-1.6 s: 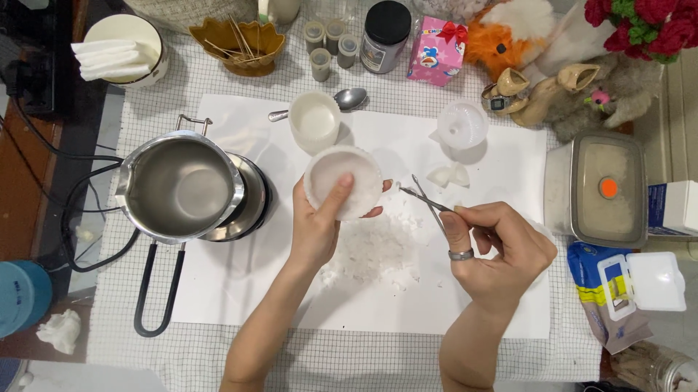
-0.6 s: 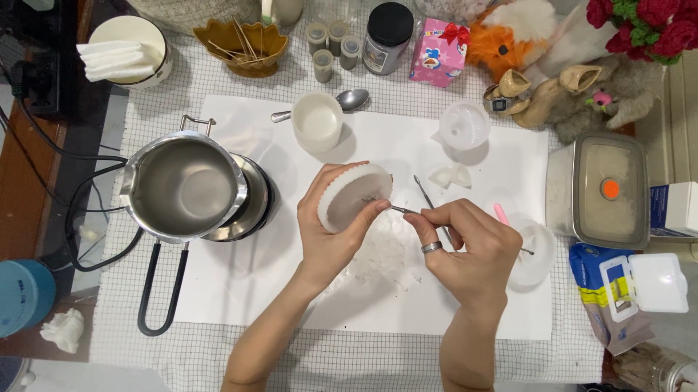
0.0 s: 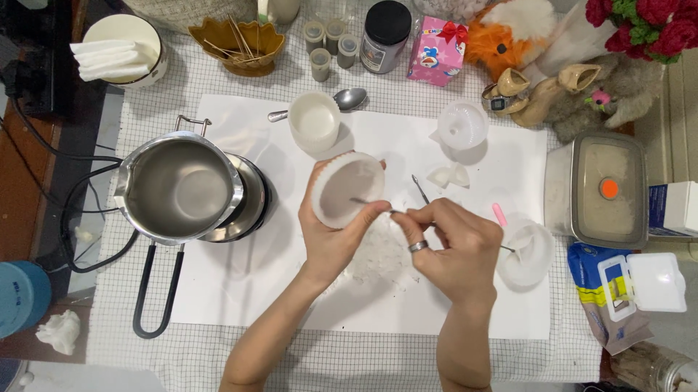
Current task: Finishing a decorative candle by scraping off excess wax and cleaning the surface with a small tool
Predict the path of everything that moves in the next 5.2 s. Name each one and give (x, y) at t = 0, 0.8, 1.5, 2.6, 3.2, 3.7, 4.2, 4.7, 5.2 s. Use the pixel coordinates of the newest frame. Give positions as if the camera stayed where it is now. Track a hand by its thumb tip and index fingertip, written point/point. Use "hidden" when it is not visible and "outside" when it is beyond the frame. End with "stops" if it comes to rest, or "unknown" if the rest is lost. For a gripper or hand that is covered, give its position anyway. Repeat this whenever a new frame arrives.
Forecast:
white ribbed bowl-shaped wax candle: (348, 191) (334, 193) (314, 190) (313, 185) (306, 187) (300, 190) (307, 189) (333, 191) (344, 193)
thin metal scraping tool: (432, 224) (424, 217) (381, 231) (371, 223) (367, 228) (363, 227) (369, 228) (395, 223) (414, 213)
left hand: (392, 202)/(359, 163) (290, 194)/(331, 158) (268, 190)/(311, 152) (264, 180)/(299, 146) (260, 184)/(308, 149) (256, 195)/(296, 152) (260, 192)/(303, 149) (286, 179)/(335, 151) (304, 176)/(355, 158)
right hand: (398, 210)/(411, 221) (397, 196)/(400, 210) (351, 213)/(360, 225) (344, 212)/(354, 220) (338, 217)/(350, 225) (338, 214)/(348, 223) (339, 214)/(351, 224) (366, 206)/(376, 217) (387, 196)/(399, 211)

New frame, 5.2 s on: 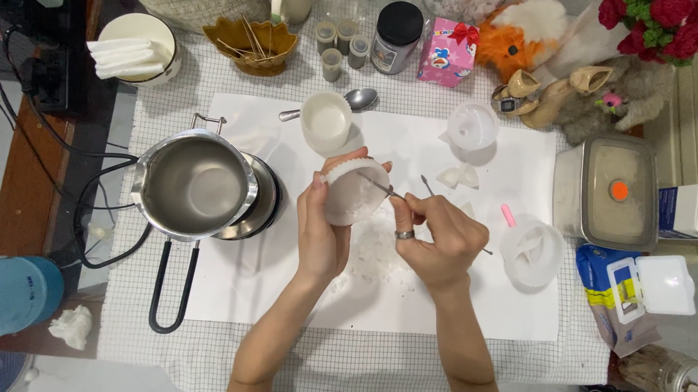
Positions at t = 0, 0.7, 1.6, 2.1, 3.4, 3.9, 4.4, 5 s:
white ribbed bowl-shaped wax candle: (356, 192) (350, 189) (361, 194) (362, 194) (353, 187) (370, 186) (399, 195) (384, 187)
thin metal scraping tool: (424, 213) (403, 217) (438, 208) (430, 210) (433, 210) (454, 216) (466, 230) (476, 226)
left hand: (317, 174)/(367, 158) (312, 163)/(363, 152) (326, 175)/(375, 161) (325, 174)/(377, 160) (315, 169)/(362, 150) (338, 169)/(380, 141) (399, 230)/(385, 142) (391, 208)/(383, 156)
right hand: (398, 196)/(409, 211) (371, 206)/(382, 218) (408, 191)/(424, 204) (397, 197)/(413, 209) (394, 191)/(413, 204) (410, 195)/(428, 204) (421, 216)/(437, 224) (433, 205)/(443, 212)

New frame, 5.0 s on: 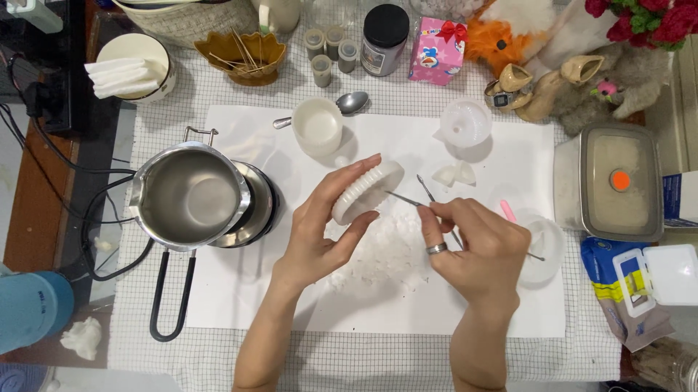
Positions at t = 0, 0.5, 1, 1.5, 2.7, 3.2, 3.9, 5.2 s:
white ribbed bowl-shaped wax candle: (366, 192) (366, 194) (361, 178) (369, 185) (397, 211) (363, 214) (346, 204) (348, 192)
thin metal scraping tool: (464, 225) (450, 222) (471, 247) (473, 248) (463, 227) (460, 237) (418, 239) (434, 221)
left hand: (376, 212)/(363, 162) (356, 212)/(341, 154) (364, 200)/(343, 141) (389, 224)/(352, 145) (365, 237)/(403, 202) (320, 206)/(381, 189) (321, 198)/(358, 175) (377, 198)/(356, 160)
right hand: (421, 206)/(431, 213) (419, 207)/(429, 214) (429, 232)/(443, 248) (418, 232)/(439, 245) (438, 207)/(446, 222) (430, 213)/(436, 223) (385, 220)/(394, 229) (402, 205)/(411, 223)

